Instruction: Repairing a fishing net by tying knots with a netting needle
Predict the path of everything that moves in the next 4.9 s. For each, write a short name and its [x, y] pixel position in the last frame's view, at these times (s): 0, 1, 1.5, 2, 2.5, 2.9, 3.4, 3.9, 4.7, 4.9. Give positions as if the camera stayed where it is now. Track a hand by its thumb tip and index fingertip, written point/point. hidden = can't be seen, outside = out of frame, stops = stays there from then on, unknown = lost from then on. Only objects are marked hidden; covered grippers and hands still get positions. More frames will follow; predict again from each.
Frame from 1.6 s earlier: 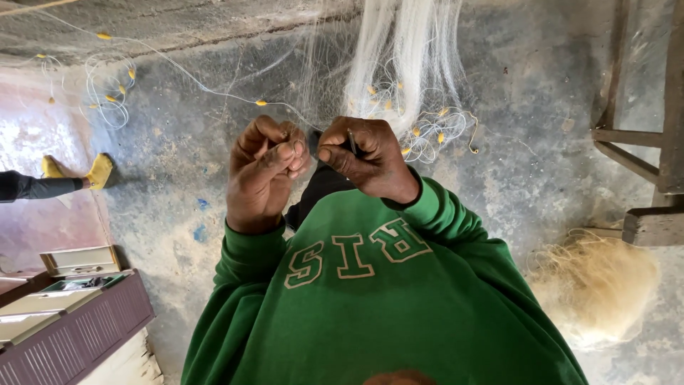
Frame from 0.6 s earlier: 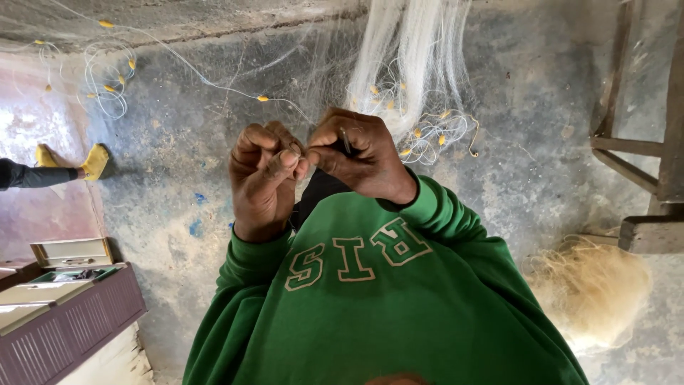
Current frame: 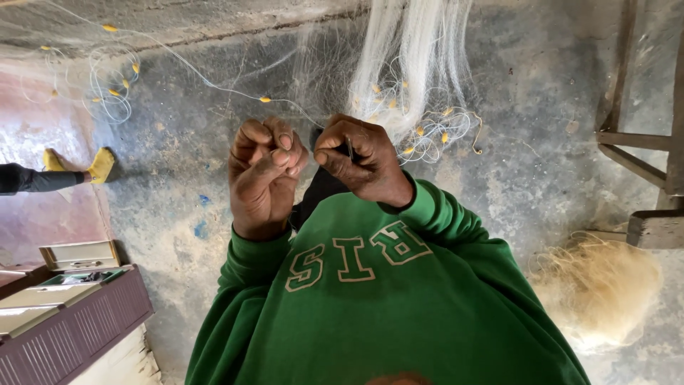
small metal snips with red loop: [349, 149] [346, 134] [353, 157] [354, 164] [358, 169] [340, 169] [317, 169] [316, 173] [323, 173] [319, 184]
white nylon fishing net: [393, 66] [395, 59] [392, 61] [384, 65] [379, 67] [376, 69] [375, 71] [372, 73] [377, 80] [376, 86]
left hand: [288, 156]/[265, 143] [233, 162]/[241, 142] [214, 165]/[238, 136] [213, 158]/[243, 138] [209, 158]/[241, 137] [210, 163]/[243, 144] [206, 162]/[241, 144] [208, 163]/[243, 146] [217, 172]/[249, 157] [256, 173]/[264, 154]
right hand: [315, 150]/[318, 153] [308, 142]/[315, 148] [320, 150]/[313, 153] [318, 167]/[313, 165] [333, 186]/[331, 192] [336, 187]/[326, 199] [309, 181]/[308, 171] [302, 187]/[303, 178] [317, 160]/[316, 156] [313, 174]/[312, 173]

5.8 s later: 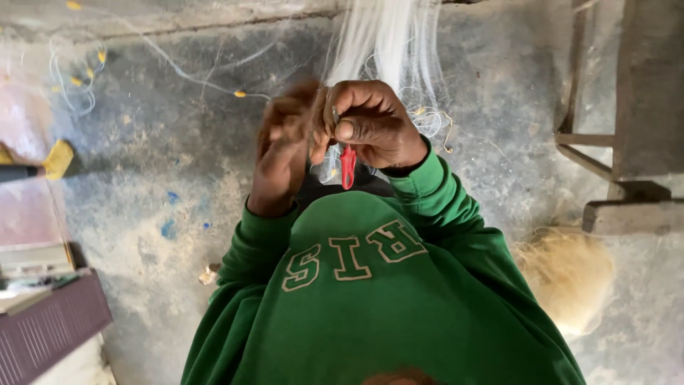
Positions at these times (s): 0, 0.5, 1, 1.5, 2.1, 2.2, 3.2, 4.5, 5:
small metal snips with red loop: [344, 148] [301, 146] hidden hidden [327, 167] [335, 161] hidden [364, 152] [357, 155]
white nylon fishing net: [383, 51] [349, 75] [319, 89] [356, 83] [378, 76] [377, 72] [388, 76] [386, 79] [381, 75]
left hand: [300, 127]/[313, 118] [219, 155]/[213, 149] [164, 166]/[160, 145] [215, 157]/[211, 143] [248, 174]/[246, 161] [238, 170]/[235, 158] [313, 157]/[300, 137] [301, 167]/[285, 145] [290, 167]/[272, 149]
right hand: [334, 132]/[335, 130] [303, 116]/[301, 119] [218, 171]/[208, 135] [317, 162]/[313, 156] [291, 173]/[290, 157] [297, 169]/[295, 165] [349, 172]/[349, 174] [341, 146]/[330, 146] [324, 152]/[321, 154]

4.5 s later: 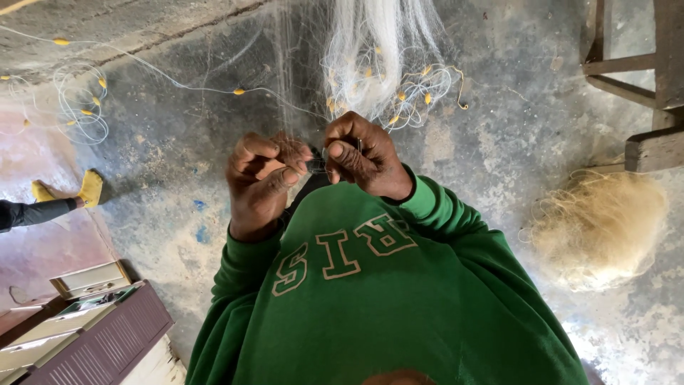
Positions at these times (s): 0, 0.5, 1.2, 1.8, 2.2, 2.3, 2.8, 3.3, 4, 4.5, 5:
small metal snips with red loop: [360, 147] [353, 152] [375, 146] [376, 143] [313, 144] [311, 142] [312, 136] [314, 130] [328, 138] [326, 142] [335, 163]
white nylon fishing net: [370, 62] [363, 59] [365, 47] [363, 39] [305, 43] [302, 42] [292, 29] [313, 38] [316, 47] [310, 46] [312, 63]
left hand: [297, 174]/[276, 155] [287, 176]/[264, 162] [302, 168]/[280, 156] [294, 146]/[280, 125] [232, 157]/[221, 133] [225, 156]/[214, 131] [236, 171]/[228, 149] [252, 181]/[245, 158] [263, 179]/[245, 160] [255, 176]/[234, 165] [283, 168]/[261, 150]
right hand: [334, 146]/[323, 147] [318, 155]/[315, 157] [339, 146]/[341, 148] [342, 140]/[342, 142] [276, 147]/[281, 148] [274, 146]/[279, 147] [259, 148]/[254, 130] [277, 151]/[279, 150] [298, 135]/[294, 142] [291, 133]/[293, 140] [306, 155]/[303, 153]

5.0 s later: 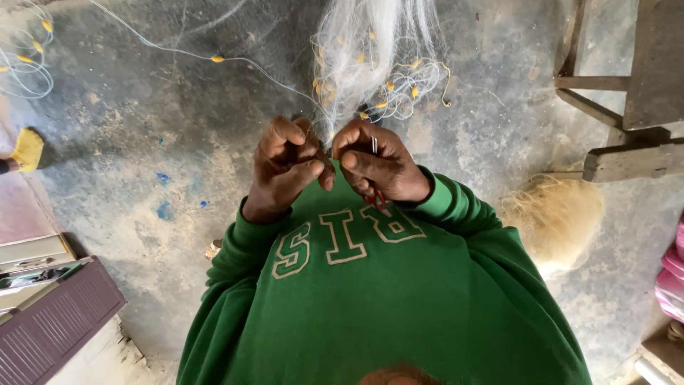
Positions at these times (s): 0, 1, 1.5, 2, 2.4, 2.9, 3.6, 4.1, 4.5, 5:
small metal snips with red loop: [375, 166] [337, 178] [319, 175] [293, 169] [291, 166] [308, 150] [363, 133] [332, 120] [335, 116] [338, 111]
white nylon fishing net: [366, 60] [354, 68] [343, 51] [330, 39] [331, 40] [336, 34] [354, 37] [369, 11] [360, 3] outside
left hand: [317, 165]/[298, 145] [296, 170]/[277, 154] [270, 162]/[245, 152] [254, 164]/[230, 155] [253, 164]/[234, 156] [252, 148]/[239, 144] [271, 145]/[258, 128] [301, 146]/[284, 134] [316, 150]/[284, 137] [290, 144]/[289, 135]
right hand: [348, 155]/[340, 152] [331, 183]/[326, 179] [311, 179]/[310, 175] [276, 172]/[278, 172] [272, 168]/[276, 176] [306, 158]/[303, 155] [358, 139]/[352, 138] [317, 127]/[319, 122] [309, 131]/[314, 128] [310, 120]/[312, 114]

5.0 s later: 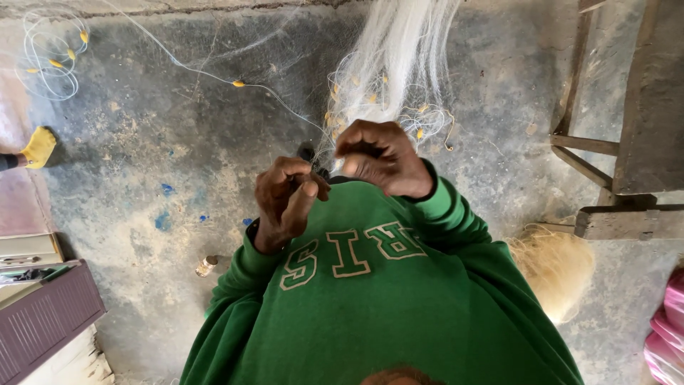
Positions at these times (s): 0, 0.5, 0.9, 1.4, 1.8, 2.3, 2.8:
small metal snips with red loop: [362, 156] [366, 152] [374, 148] [387, 183] [395, 181] hidden hidden
white nylon fishing net: [391, 64] [401, 70] [402, 73] [410, 77] [416, 79] [414, 85] [411, 92]
left hand: [315, 179]/[314, 171] [301, 176]/[307, 166] [303, 176]/[303, 163] [328, 183]/[340, 172] [325, 179]/[347, 165] [324, 184]/[347, 169] [328, 190]/[352, 176]
right hand: [339, 164]/[340, 158] [327, 164]/[332, 167] [336, 161]/[336, 162] [354, 185]/[347, 189] [363, 191]/[353, 188] [361, 178]/[368, 183] [345, 190]/[353, 190]

